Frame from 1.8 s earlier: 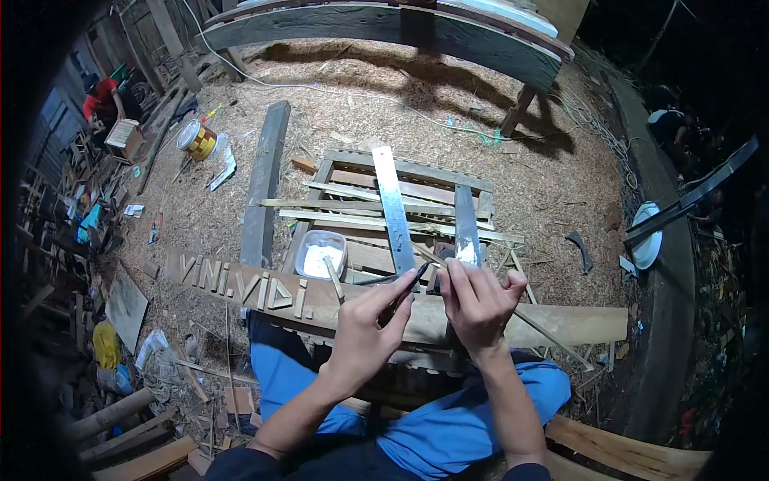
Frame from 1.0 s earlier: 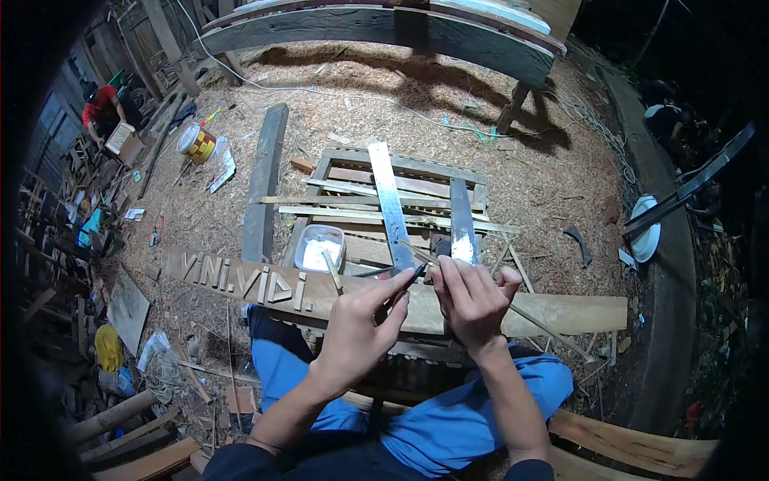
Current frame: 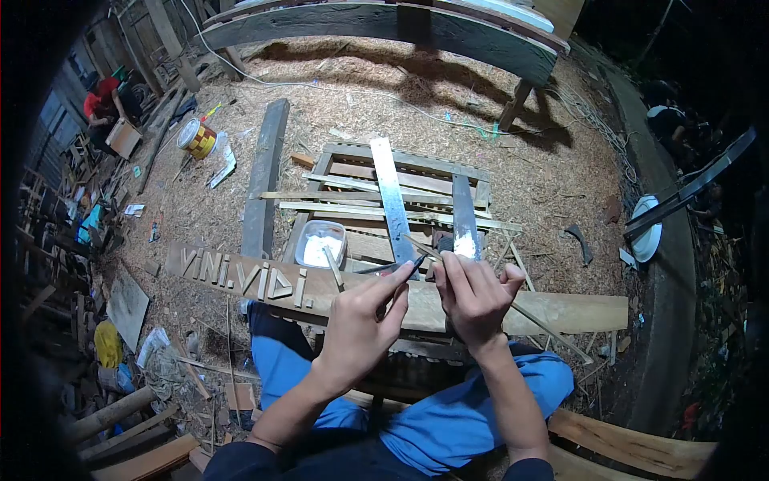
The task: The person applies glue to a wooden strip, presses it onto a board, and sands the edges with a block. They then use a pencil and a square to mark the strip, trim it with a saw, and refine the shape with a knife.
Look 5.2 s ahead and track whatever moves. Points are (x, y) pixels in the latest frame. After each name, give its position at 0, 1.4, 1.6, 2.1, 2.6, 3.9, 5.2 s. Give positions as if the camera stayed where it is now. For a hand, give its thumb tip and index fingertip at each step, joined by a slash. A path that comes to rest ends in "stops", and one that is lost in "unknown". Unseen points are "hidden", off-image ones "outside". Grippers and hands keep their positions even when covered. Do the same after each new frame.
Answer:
dark pencil: (406, 274) (404, 269) (411, 270) (409, 269) (405, 268) (413, 272) (375, 253)
left hand: (403, 289)/(411, 259) (403, 285)/(409, 254) (407, 289)/(415, 257) (404, 288)/(412, 256) (401, 286)/(409, 254) (409, 295)/(413, 263) (375, 261)/(377, 237)

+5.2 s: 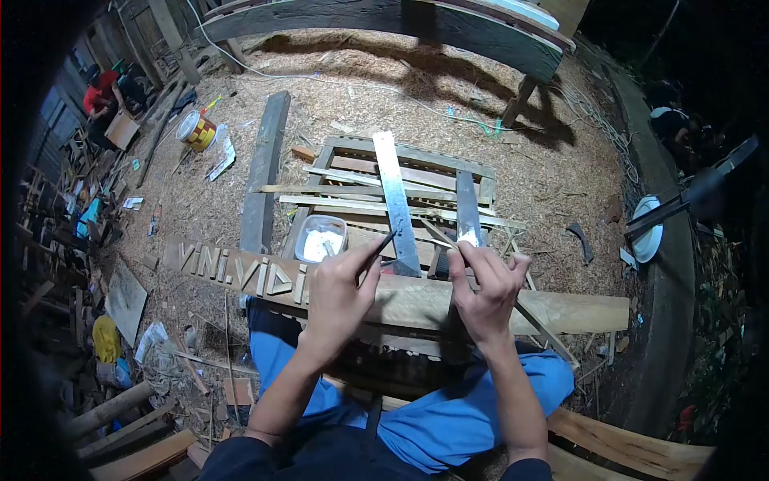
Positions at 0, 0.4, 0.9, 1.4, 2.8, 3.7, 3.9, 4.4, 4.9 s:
long thin wooden strip: (514, 303) (521, 310) (504, 303) (510, 297) (512, 286) (390, 328) (379, 338) (408, 335) (415, 364)
dark pencil: (377, 250) (392, 258) (378, 267) (365, 277) (369, 266) (376, 267) stops
hand saw with brown handle: (469, 226) (469, 226) (469, 226) (469, 226) (469, 226) (469, 226) (470, 253) (500, 286) (513, 305)
short wooden piece: (442, 237) (445, 251) (414, 262) (425, 249) (404, 255) stops
left hand: (377, 259)/(380, 234) (399, 262)/(403, 239) (410, 273)/(419, 256) (373, 279)/(375, 265) (375, 257)/(377, 239) (424, 289)/(430, 259) (418, 296)/(428, 273) (440, 301)/(451, 284) (480, 309)/(485, 294)
right hand: (451, 253)/(461, 242) (460, 262)/(463, 256) (429, 276)/(433, 259) (439, 268)/(442, 248) (454, 253)/(455, 225) (443, 272)/(465, 241) (444, 321)/(480, 292) (484, 327)/(510, 310) (493, 360)/(514, 347)

